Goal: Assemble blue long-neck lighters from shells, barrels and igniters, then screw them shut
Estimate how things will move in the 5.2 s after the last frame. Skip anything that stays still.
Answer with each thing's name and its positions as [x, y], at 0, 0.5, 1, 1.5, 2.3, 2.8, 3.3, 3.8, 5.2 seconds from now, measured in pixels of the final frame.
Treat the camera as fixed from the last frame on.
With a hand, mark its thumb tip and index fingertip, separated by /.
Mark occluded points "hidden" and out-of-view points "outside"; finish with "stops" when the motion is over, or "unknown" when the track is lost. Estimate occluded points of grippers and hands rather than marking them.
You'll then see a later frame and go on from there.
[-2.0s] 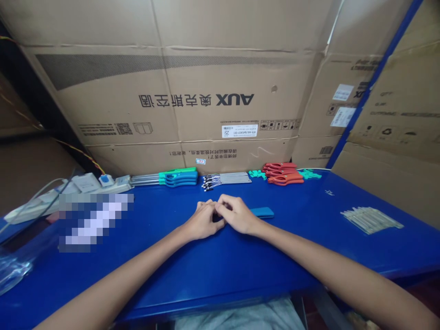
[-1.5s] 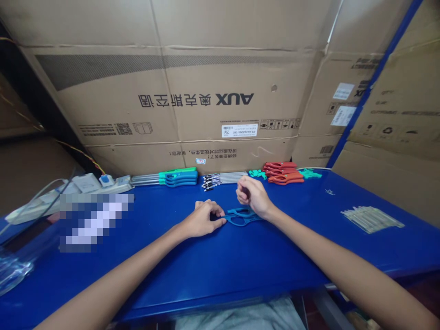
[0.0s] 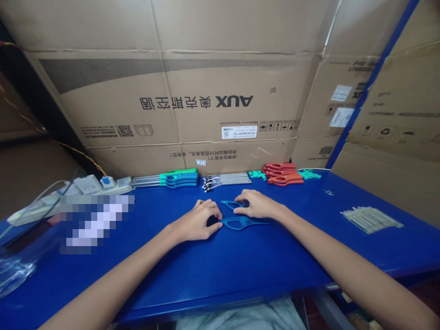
blue lighter shell half: [245, 223] [245, 224] [243, 224] [243, 224] [236, 224] stops
blue lighter shell half: [238, 204] [237, 202] [233, 207] [233, 208] [233, 211] stops
left hand: [222, 224]/[221, 223] [221, 224]/[220, 223] [219, 225]/[217, 223] [218, 225]/[217, 223] [213, 221]/[213, 219] [215, 217]/[215, 221] stops
right hand: [234, 211]/[233, 202] [234, 206]/[233, 205] [230, 212]/[230, 210] [233, 202]/[231, 204] [238, 217]/[234, 217] [239, 218]/[235, 220] [241, 218]/[234, 220] stops

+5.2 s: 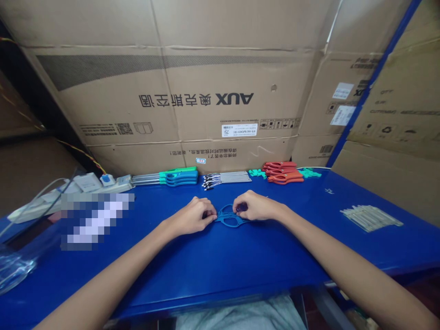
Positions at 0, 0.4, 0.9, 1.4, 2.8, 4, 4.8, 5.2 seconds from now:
right hand: [243, 214]/[234, 216] [244, 214]/[235, 216] [243, 214]/[234, 217] [241, 214]/[235, 217] [239, 214]/[238, 207] [239, 213]/[242, 208] stops

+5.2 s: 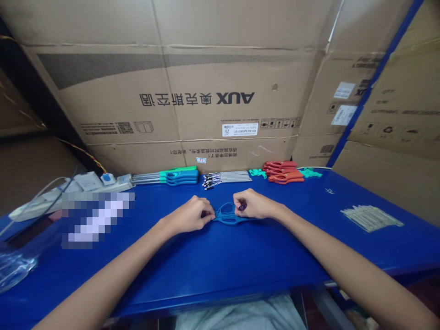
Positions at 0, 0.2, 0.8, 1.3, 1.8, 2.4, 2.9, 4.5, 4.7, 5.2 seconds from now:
small red-handled screwdriver: [242, 204] [242, 204] [242, 204] [242, 204] [242, 204] [244, 204] hidden [260, 199] stops
green plastic igniter trigger: hidden hidden hidden hidden hidden hidden hidden hidden [259, 173] [234, 214]
right hand: [239, 213]/[242, 209] [241, 213]/[242, 210] [240, 213]/[242, 210] [240, 213]/[242, 209] [240, 213]/[241, 209] [238, 214]/[240, 210] [247, 192]/[246, 188] unknown

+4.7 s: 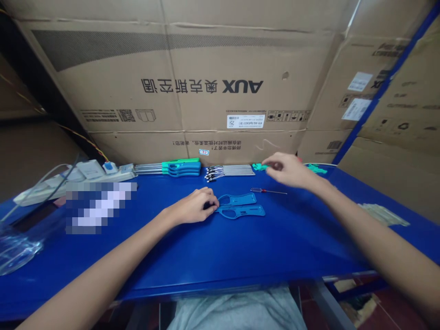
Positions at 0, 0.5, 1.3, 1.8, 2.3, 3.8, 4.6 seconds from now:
blue lighter shell half: [242, 211] [231, 212] [237, 213] stops
green plastic igniter trigger: [263, 167] [237, 206] [235, 207] [236, 208] [234, 208] [231, 209] [231, 210]
left hand: [216, 207]/[218, 210] [214, 208]/[220, 208] [221, 213]/[222, 212] stops
right hand: [268, 169]/[263, 167] [234, 208]/[236, 208] [246, 210]/[237, 209] [244, 210]/[237, 209] [243, 209]/[237, 210] [238, 213]/[234, 213] [242, 210]/[229, 212]

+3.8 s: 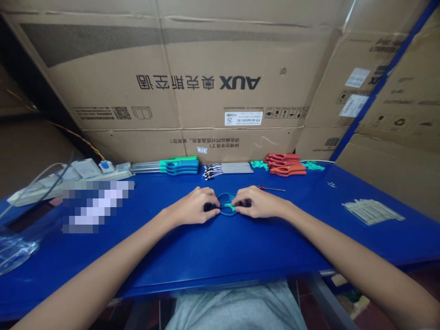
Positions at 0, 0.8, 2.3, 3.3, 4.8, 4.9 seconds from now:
right hand: [236, 210]/[232, 210] [240, 208]/[227, 210] [244, 203]/[232, 211] [244, 200]/[228, 206] [241, 177]/[240, 170] unknown

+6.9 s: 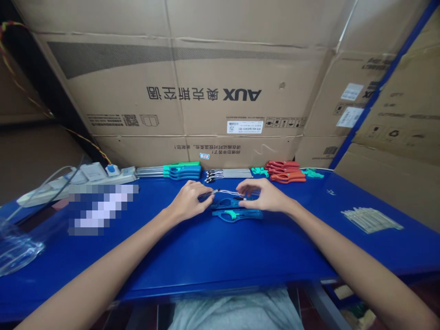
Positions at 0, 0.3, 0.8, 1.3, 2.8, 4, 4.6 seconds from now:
metal lighter barrel with wires: [208, 193] [208, 194] [209, 202] [205, 204] [202, 207] [206, 208] [202, 217]
left hand: [213, 196]/[215, 195] [213, 197]/[217, 194] [224, 200]/[223, 203] [222, 193]/[218, 197] [221, 205]/[226, 203] [231, 209]/[235, 211] [231, 211]/[237, 212]
right hand: [239, 202]/[237, 193] [239, 195]/[237, 197] [236, 203]/[235, 204] [238, 202]/[233, 200] [239, 208]/[237, 208] [242, 215]/[237, 217] [241, 218]/[236, 220]

